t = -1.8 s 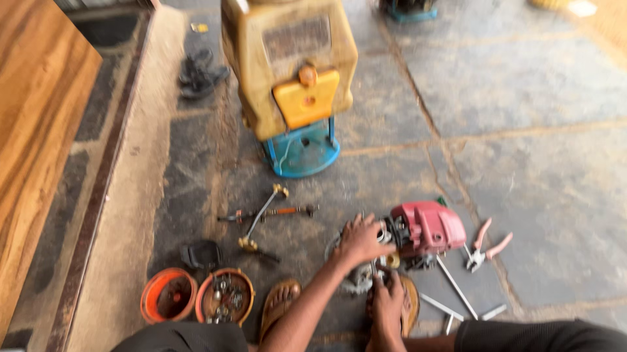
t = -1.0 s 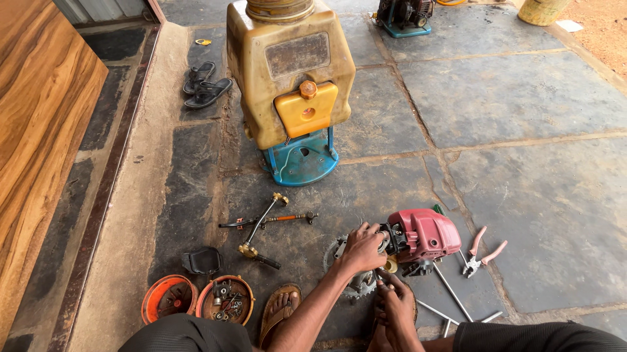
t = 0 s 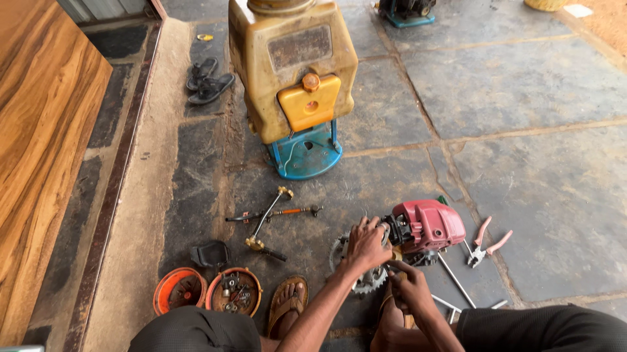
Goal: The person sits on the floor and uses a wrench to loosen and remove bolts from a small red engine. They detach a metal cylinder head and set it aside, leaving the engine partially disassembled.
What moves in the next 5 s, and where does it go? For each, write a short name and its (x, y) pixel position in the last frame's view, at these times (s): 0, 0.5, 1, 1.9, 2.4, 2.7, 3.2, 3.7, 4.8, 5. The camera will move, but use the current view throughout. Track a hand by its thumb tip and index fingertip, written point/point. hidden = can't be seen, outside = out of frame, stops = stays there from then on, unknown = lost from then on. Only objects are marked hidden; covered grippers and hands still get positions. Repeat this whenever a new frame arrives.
steel open-end wrench: (391, 271) hidden hidden (393, 261) (393, 259) (395, 261) (398, 265) (390, 282) (387, 281) (388, 286)
metal pump housing with toothed gear: (361, 266) (360, 266) (361, 271) (364, 276) (364, 275) (361, 277) (361, 271) (361, 275) stops
left hand: (383, 250)/(383, 228) (384, 249)/(384, 224) (385, 254)/(380, 228) (378, 248)/(376, 244) (392, 254)/(377, 245) (392, 266)/(379, 255) (390, 247)/(385, 239) (390, 247)/(384, 242) (393, 248)/(385, 244) (396, 250)/(387, 240)
right hand: (390, 274)/(387, 262) (394, 278)/(396, 272) (397, 278)/(399, 276) (407, 276)/(405, 260) (410, 278)/(408, 265) (395, 278)/(399, 271) (408, 275)/(405, 262) (390, 284)/(389, 275) (383, 280)/(385, 272) (383, 287)/(385, 278)

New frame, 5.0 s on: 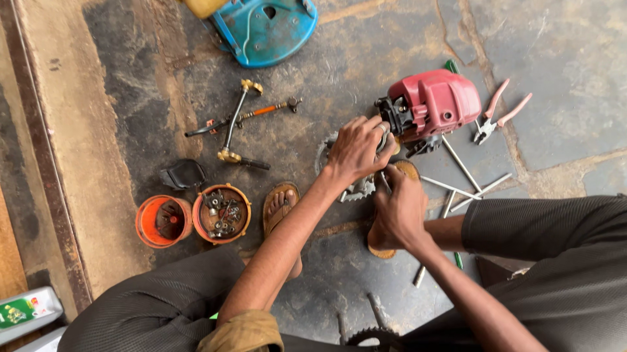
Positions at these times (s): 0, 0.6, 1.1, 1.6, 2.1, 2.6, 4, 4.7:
steel open-end wrench: (384, 183) (383, 173) (385, 165) (389, 156) (388, 155) (394, 152) (364, 185) (360, 176)
left hand: (393, 139)/(382, 128) (395, 148)/(377, 126) (376, 149)/(368, 134) (376, 146)/(368, 133) (379, 150)/(371, 131) (388, 154)/(380, 123) (378, 129)/(373, 119) (382, 139)/(375, 119)
right hand: (379, 185)/(381, 174) (385, 187)/(386, 173) (393, 177)/(397, 172) (405, 168)/(404, 161) (388, 166)/(400, 162) (390, 154)/(394, 149) (368, 174)/(370, 162) (361, 170)/(365, 165)

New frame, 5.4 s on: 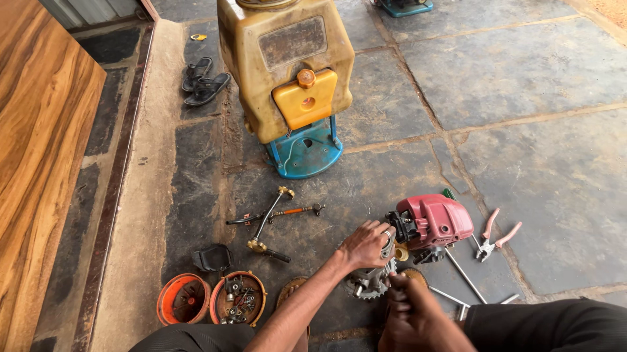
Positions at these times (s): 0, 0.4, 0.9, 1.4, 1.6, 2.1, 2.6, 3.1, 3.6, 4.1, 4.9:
steel open-end wrench: (393, 277) (410, 264) (432, 246) (372, 298) (368, 293) (364, 290) (365, 287) (366, 290) (405, 278) (436, 266) (369, 295)
right hand: (393, 278)/(391, 284) (416, 258)/(414, 259) (445, 248)/(437, 247) (375, 301)/(370, 300) (370, 292)/(365, 292) (365, 290)/(360, 281) (368, 289)/(362, 281) (372, 285)/(371, 278) (413, 284)/(404, 279) (444, 278)/(435, 276) (369, 303)/(364, 301)

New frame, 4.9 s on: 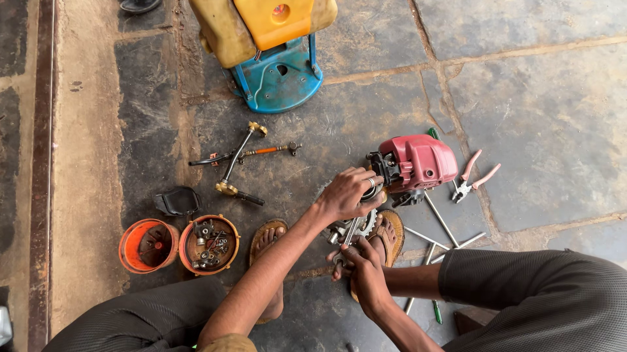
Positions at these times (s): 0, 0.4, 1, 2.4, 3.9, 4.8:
steel open-end wrench: (348, 240) (346, 239) (361, 261) (342, 239) stops
right hand: (348, 247)/(342, 245) (347, 243)/(343, 233) (375, 243)/(362, 242) (340, 245)/(343, 231) (342, 246)/(346, 236) (341, 244)/(343, 231)

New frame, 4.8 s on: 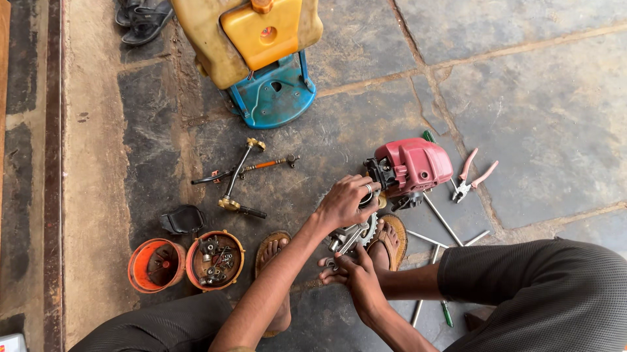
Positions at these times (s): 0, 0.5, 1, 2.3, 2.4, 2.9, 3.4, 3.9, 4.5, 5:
steel open-end wrench: (345, 246) (342, 242) (358, 258) (353, 244) (360, 248) (411, 209) (380, 223) (385, 216) stops
right hand: (340, 254)/(342, 241) (338, 249)/(339, 235) (360, 249)/(361, 242) (356, 248)/(356, 243) (362, 249)/(364, 240) (407, 221)/(399, 213) (365, 222)/(371, 219) (370, 217)/(373, 214) stops

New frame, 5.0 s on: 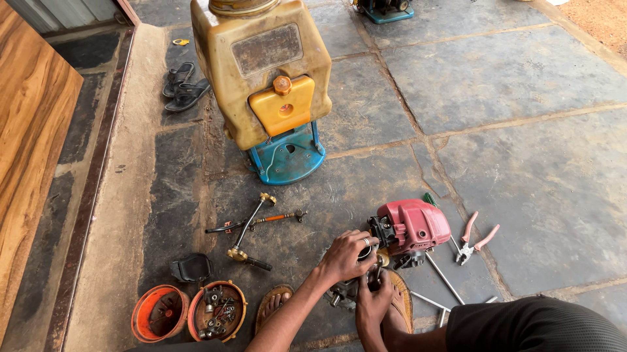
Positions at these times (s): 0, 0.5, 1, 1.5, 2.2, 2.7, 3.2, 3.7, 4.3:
metal pump housing with toothed gear: (348, 282) (348, 283) (349, 283) (351, 284) (351, 283) (361, 284) (360, 283) (359, 282) (354, 283)
left hand: (374, 256)/(374, 241) (375, 257)/(374, 241) (375, 257)/(375, 242) (376, 254)/(375, 243) (376, 254)/(376, 241) (382, 254)/(383, 242) (360, 246)/(365, 235) (382, 250)/(382, 240) (381, 250)/(379, 241)
right hand: (365, 273)/(367, 272) (364, 274)/(370, 269) (365, 274)/(368, 275) (364, 274)/(370, 274) (366, 274)/(372, 271) (373, 277)/(382, 268) (395, 273)/(404, 271) (367, 275)/(375, 275) (368, 274)/(376, 273)

